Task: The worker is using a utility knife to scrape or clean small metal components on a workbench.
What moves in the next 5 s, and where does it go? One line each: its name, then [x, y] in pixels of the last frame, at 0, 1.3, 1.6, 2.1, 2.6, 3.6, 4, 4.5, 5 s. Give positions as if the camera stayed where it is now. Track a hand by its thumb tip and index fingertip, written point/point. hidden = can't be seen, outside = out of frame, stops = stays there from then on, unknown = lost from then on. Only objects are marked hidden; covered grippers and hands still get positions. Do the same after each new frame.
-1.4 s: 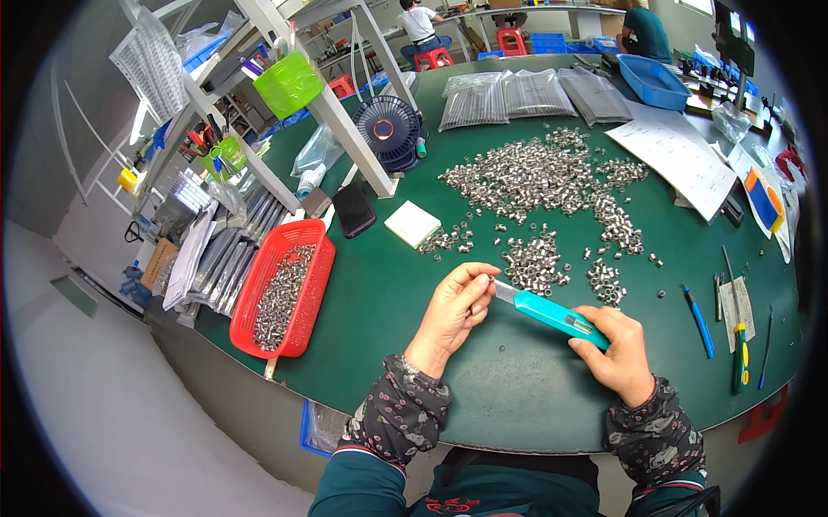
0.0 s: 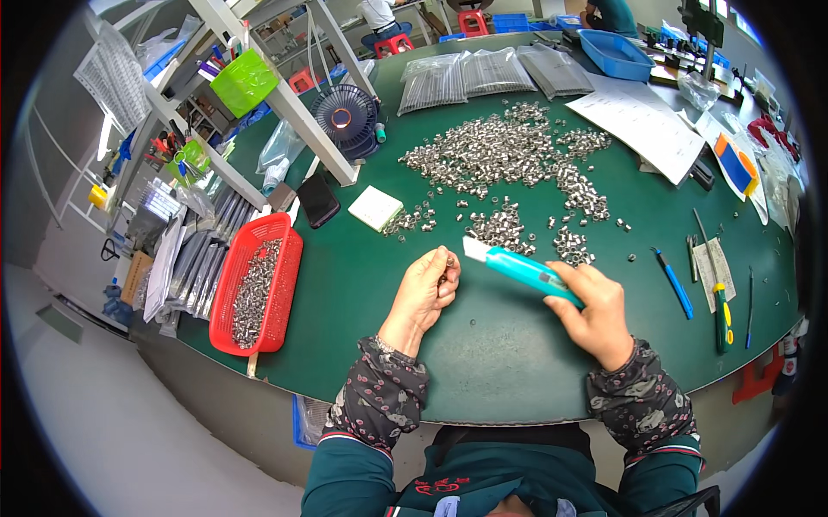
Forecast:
teal utility knife: [523, 270] [541, 247] [531, 265] [522, 280] [521, 277] [519, 283] [519, 295] [521, 286] [521, 286]
handful of small metal parts: [448, 264] [490, 264] [445, 261] [454, 254] [458, 256] [456, 265] [434, 268] [447, 257] [457, 257]
left hand: [440, 246]/[453, 263] [497, 270]/[490, 264] [443, 243]/[450, 246] [449, 246]/[456, 243] [452, 246]/[461, 250] [451, 247]/[453, 266] [431, 236]/[444, 252] [441, 240]/[455, 240] [452, 248]/[462, 249]
right hand: [549, 303]/[550, 273] [559, 280]/[567, 250] [551, 294]/[556, 265] [541, 307]/[543, 277] [549, 300]/[552, 268] [548, 303]/[549, 273] [548, 319]/[547, 292] [543, 312]/[543, 282] [539, 312]/[538, 288]

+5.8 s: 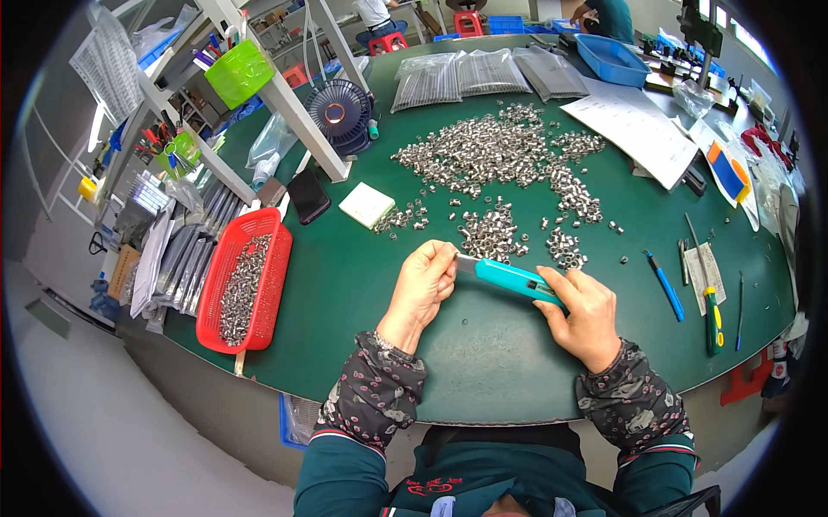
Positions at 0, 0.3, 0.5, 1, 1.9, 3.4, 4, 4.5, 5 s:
teal utility knife: [514, 279] [519, 267] [508, 295] [513, 283] [519, 273] [514, 284] [513, 284] [520, 267] [522, 267]
handful of small metal parts: [453, 257] [444, 256] [431, 259] [444, 254] [438, 257] [450, 258] [447, 255] [434, 264] [433, 264]
left hand: [446, 243]/[453, 256] [437, 239]/[447, 255] [427, 235]/[441, 243] [435, 240]/[446, 246] [431, 239]/[446, 247] [446, 244]/[452, 250] [438, 241]/[447, 251] [432, 239]/[445, 251] [425, 239]/[442, 248]
right hand: [542, 304]/[544, 271] [545, 300]/[550, 265] [537, 319]/[534, 291] [535, 310]/[538, 281] [541, 300]/[546, 271] [537, 310]/[541, 282] [535, 309]/[537, 282] [543, 297]/[550, 270] [544, 297]/[550, 271]

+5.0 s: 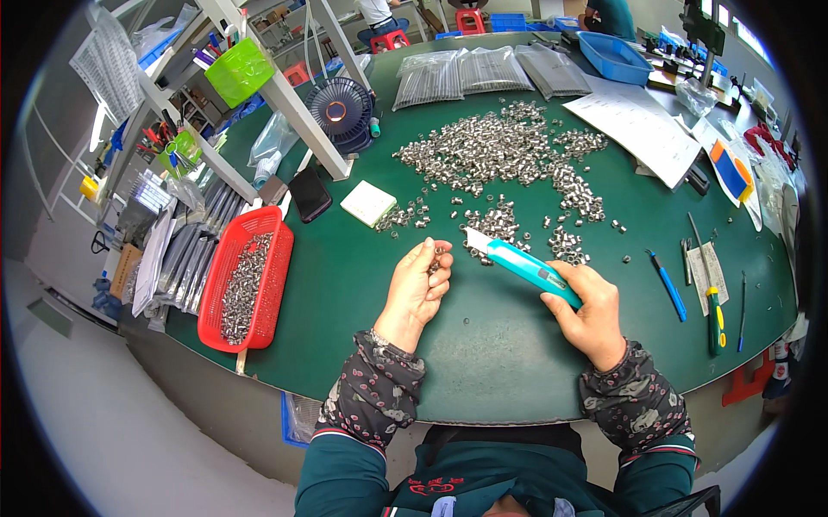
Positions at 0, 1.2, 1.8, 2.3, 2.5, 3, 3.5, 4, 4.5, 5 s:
teal utility knife: [524, 265] [526, 266] [517, 280] [528, 263] [514, 305] [519, 280] [519, 283] [517, 281] [527, 262] [516, 283]
handful of small metal parts: [435, 262] [450, 251] [451, 251] [439, 262] [430, 260] [442, 253] [453, 255] stops
left hand: [427, 237]/[444, 246] [456, 249]/[456, 249] [446, 244]/[451, 241] [437, 235]/[451, 252] [429, 233]/[440, 241] [440, 239]/[450, 236] [451, 245]/[458, 247] [444, 241]/[451, 244] stops
right hand: [546, 296]/[552, 269] [548, 294]/[554, 267] [537, 306]/[538, 280] [551, 292]/[558, 262] [541, 321]/[538, 298] [539, 306]/[541, 279] [539, 310]/[538, 284] [537, 307]/[540, 281] [545, 297]/[555, 267] [536, 310]/[540, 282]

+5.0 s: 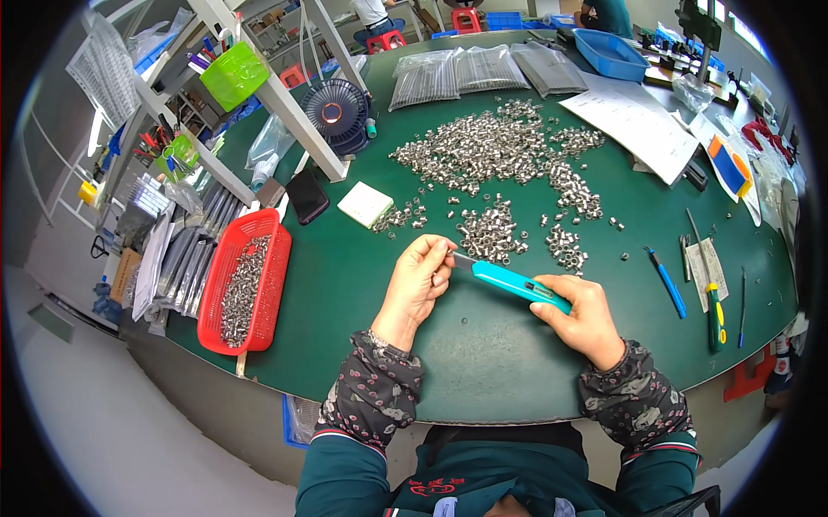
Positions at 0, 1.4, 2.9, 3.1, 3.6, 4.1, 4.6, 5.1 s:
handful of small metal parts: [446, 255] [441, 252] [440, 257] [447, 252] [447, 257] [446, 260] [445, 267] [453, 279]
left hand: [440, 241]/[450, 247] [436, 241]/[445, 237] [438, 240]/[451, 239] [440, 240]/[451, 241] [443, 241]/[451, 248] [441, 241]/[449, 254] [445, 243]/[444, 262] [457, 261]/[447, 281]
right hand: [534, 309]/[537, 281] [535, 306]/[536, 279] [538, 301]/[541, 272] [535, 306]/[537, 279] [534, 309]/[535, 282] [536, 306]/[540, 278] [538, 306]/[541, 278] [552, 301]/[546, 269]

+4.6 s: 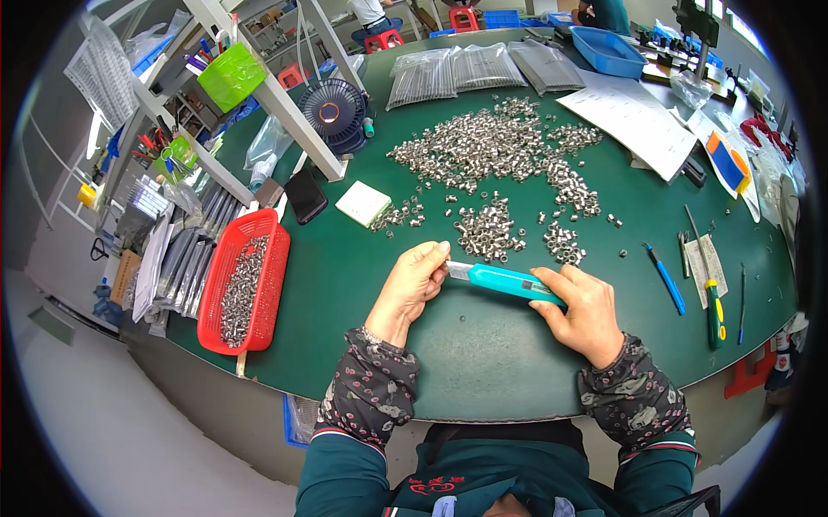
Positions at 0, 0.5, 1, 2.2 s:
left hand: [443, 241]/[443, 260] [455, 259]/[446, 279] [431, 239]/[441, 249] [444, 244]/[453, 248]

